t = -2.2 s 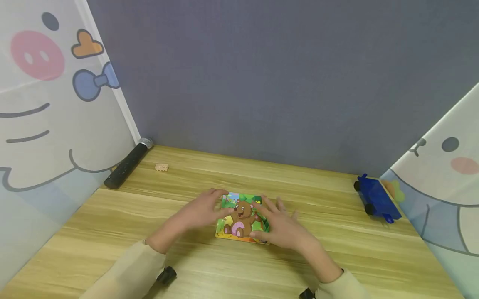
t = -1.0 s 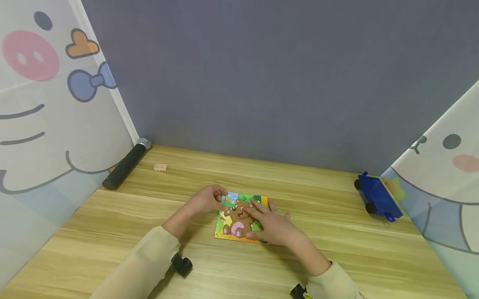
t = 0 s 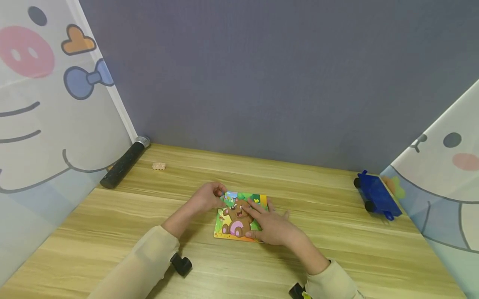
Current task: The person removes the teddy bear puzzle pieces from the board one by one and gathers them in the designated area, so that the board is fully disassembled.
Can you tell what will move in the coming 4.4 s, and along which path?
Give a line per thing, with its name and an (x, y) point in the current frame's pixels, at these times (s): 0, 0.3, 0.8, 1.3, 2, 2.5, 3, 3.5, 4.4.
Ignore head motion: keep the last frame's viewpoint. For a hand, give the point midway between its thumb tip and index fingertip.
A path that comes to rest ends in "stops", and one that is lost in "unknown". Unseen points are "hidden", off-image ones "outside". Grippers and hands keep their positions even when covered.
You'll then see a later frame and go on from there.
blue sky and green corner puzzle piece: (231, 199) (231, 198) (228, 195) (218, 194) (205, 197) (198, 198) (182, 195) (162, 190) (145, 187)
left hand: (224, 203) (224, 201) (221, 196) (211, 194) (197, 196) (190, 197) (173, 193) (153, 189) (134, 185)
right hand: (241, 223) (242, 222) (244, 222) (250, 219) (253, 219) unknown

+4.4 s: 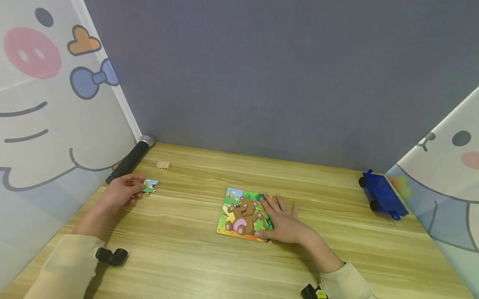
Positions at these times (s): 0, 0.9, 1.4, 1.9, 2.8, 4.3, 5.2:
bear head and treetop puzzle piece: (249, 198) (249, 198) (249, 198) (249, 198) (249, 198) (247, 198) (237, 195)
left hand: (139, 184) (144, 187) (167, 183) (199, 192) (238, 202) (239, 202) (227, 197)

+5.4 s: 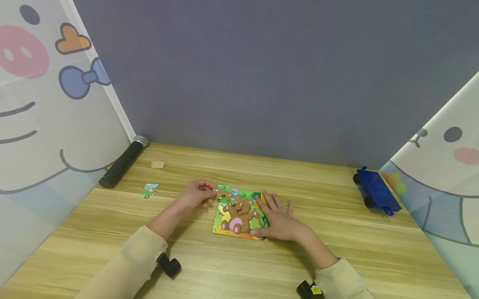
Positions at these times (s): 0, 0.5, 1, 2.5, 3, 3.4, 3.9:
bear head and treetop puzzle piece: (224, 193) (208, 191) (192, 190) (176, 189) stops
left hand: (213, 195) (196, 192) (180, 190) (171, 188) (193, 192) (208, 194) (231, 201)

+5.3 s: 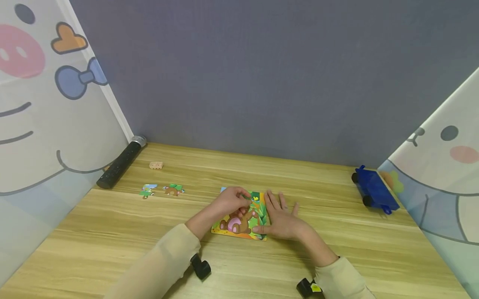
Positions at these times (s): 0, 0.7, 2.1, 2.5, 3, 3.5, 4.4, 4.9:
green and orange corner puzzle piece: (257, 199) (256, 198) (252, 195) (244, 193) (234, 191) (220, 191) (202, 191) (201, 193)
left hand: (251, 204) (251, 201) (247, 194) (238, 193) (227, 191) (212, 191) (193, 191) (192, 191)

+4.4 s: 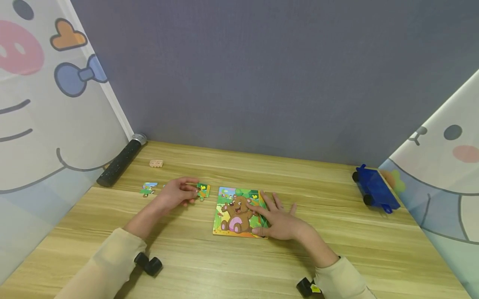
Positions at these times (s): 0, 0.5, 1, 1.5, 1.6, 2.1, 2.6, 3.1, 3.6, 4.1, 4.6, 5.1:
left hand: (194, 189) (193, 190) (196, 191) (216, 205) (218, 205) (221, 210) (221, 212) (221, 211) (220, 211) (223, 209) stops

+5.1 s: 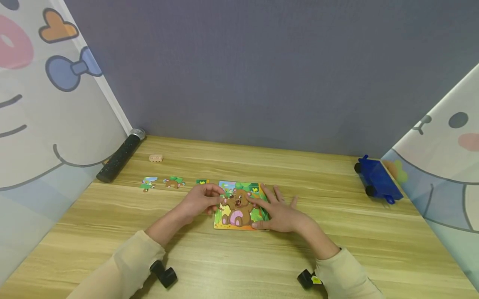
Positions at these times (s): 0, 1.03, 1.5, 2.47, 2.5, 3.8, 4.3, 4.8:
bear arm puzzle piece: (227, 201) (223, 198) (214, 197) (178, 197) (177, 197) (143, 198) stops
left hand: (222, 202) (216, 197) (206, 196) (170, 193) (168, 193) (135, 194) (139, 190) (173, 195)

